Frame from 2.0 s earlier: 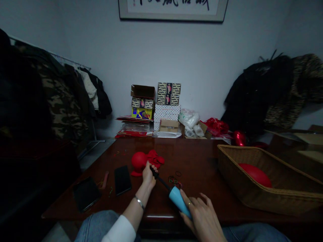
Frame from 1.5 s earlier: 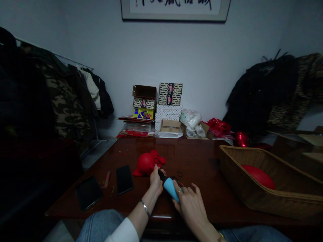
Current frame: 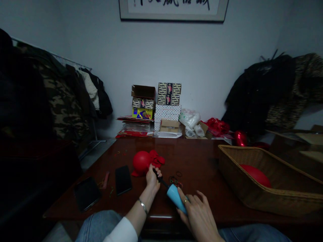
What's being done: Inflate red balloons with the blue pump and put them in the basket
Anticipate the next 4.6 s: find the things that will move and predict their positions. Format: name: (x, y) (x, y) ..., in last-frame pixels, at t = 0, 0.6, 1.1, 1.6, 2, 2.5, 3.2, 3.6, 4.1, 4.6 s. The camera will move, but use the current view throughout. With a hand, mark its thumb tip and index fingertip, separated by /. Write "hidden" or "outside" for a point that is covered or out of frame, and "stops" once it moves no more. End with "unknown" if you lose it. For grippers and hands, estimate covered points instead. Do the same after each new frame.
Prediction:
blue hand pump: (175, 196) (171, 194) (182, 203) (173, 193) (169, 191) (179, 200) (172, 191) (171, 191) (180, 201) (174, 194)
right hand: (183, 207)/(178, 189) (179, 206)/(176, 187) (191, 218)/(186, 197) (180, 204)/(177, 187) (176, 202)/(173, 185) (187, 213)/(183, 194) (176, 201)/(175, 184) (176, 203)/(174, 185) (187, 213)/(182, 195) (182, 206)/(176, 188)

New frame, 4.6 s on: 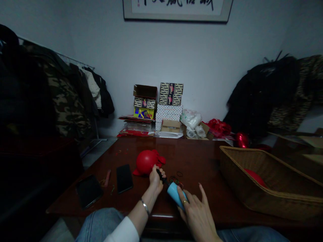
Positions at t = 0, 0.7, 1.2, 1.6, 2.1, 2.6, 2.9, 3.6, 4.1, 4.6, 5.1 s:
blue hand pump: (175, 194) (173, 192) (179, 199) (172, 189) (174, 186) (172, 187) (170, 189) (181, 203) (173, 191) (172, 192) (182, 204)
left hand: (157, 164)/(157, 169) (154, 162)/(154, 167) (153, 161)/(154, 166) (159, 163)/(160, 169) (158, 161)/(162, 164) (156, 161)/(159, 166) (154, 162)/(156, 168) (152, 161)/(152, 166) (157, 162)/(158, 169) (155, 161)/(155, 167) (152, 161)/(152, 165)
right hand: (182, 205)/(177, 187) (180, 204)/(176, 186) (187, 210)/(182, 192) (179, 200)/(176, 183) (180, 197)/(177, 181) (179, 197)/(174, 181) (177, 199)/(173, 183) (189, 215)/(184, 197) (180, 202)/(175, 185) (179, 205)/(175, 187) (188, 216)/(185, 198)

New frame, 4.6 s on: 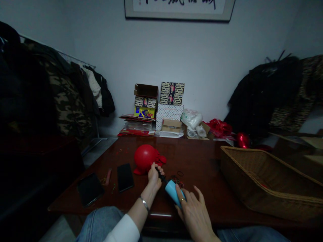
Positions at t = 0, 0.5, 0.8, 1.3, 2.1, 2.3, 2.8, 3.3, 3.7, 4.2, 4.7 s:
blue hand pump: (173, 191) (182, 203) (176, 196) (172, 189) (181, 202) (177, 197) (172, 190) (178, 199) (183, 204) (173, 191) (173, 191)
right hand: (180, 204)/(176, 186) (189, 215)/(186, 197) (183, 207)/(179, 189) (178, 201)/(175, 184) (187, 213)/(184, 196) (184, 208)/(181, 191) (179, 201)/(176, 185) (185, 211)/(182, 193) (190, 216)/(187, 197) (180, 203)/(177, 185) (179, 203)/(176, 186)

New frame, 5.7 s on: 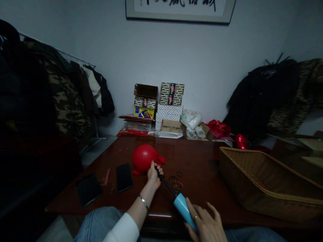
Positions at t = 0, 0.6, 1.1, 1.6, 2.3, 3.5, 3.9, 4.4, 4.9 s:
blue hand pump: (182, 206) (171, 190) (171, 190) (181, 204) (176, 195) (181, 203) (175, 194) (172, 189) (176, 196)
right hand: (189, 220)/(187, 199) (177, 200)/(175, 184) (177, 201)/(175, 185) (187, 220)/(185, 198) (182, 205)/(179, 189) (186, 217)/(185, 197) (181, 204)/(179, 188) (178, 197)/(176, 183) (181, 209)/(181, 191)

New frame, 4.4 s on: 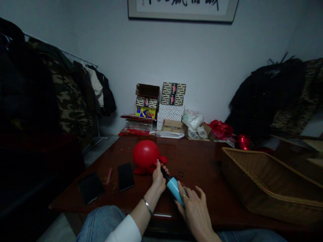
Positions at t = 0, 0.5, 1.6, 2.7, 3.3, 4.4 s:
blue hand pump: (174, 189) (178, 197) (174, 191) (181, 199) (174, 189) (182, 201)
right hand: (180, 198)/(178, 183) (183, 210)/(183, 192) (179, 200)/(178, 185) (185, 211)/(184, 193) (180, 200)/(178, 183) (186, 215)/(186, 195)

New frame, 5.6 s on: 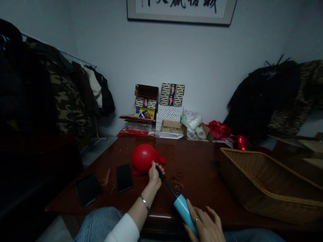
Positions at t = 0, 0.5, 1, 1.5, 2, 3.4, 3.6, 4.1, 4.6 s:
blue hand pump: (182, 207) (174, 193) (176, 197) (181, 207) (174, 192) (178, 200) (175, 192) (174, 193) (183, 207)
left hand: (153, 159)/(157, 165) (159, 163)/(162, 169) (156, 161)/(160, 167) (154, 159)/(157, 165) (158, 161)/(162, 168) (158, 160)/(160, 166) (160, 161)/(162, 167) (158, 160)/(160, 166) (155, 158)/(158, 164)
right hand: (187, 222)/(186, 201) (180, 204)/(178, 188) (181, 210)/(180, 192) (187, 223)/(186, 202) (180, 203)/(178, 187) (183, 212)/(183, 195) (180, 202)/(178, 187) (179, 204)/(178, 188) (188, 224)/(187, 203)

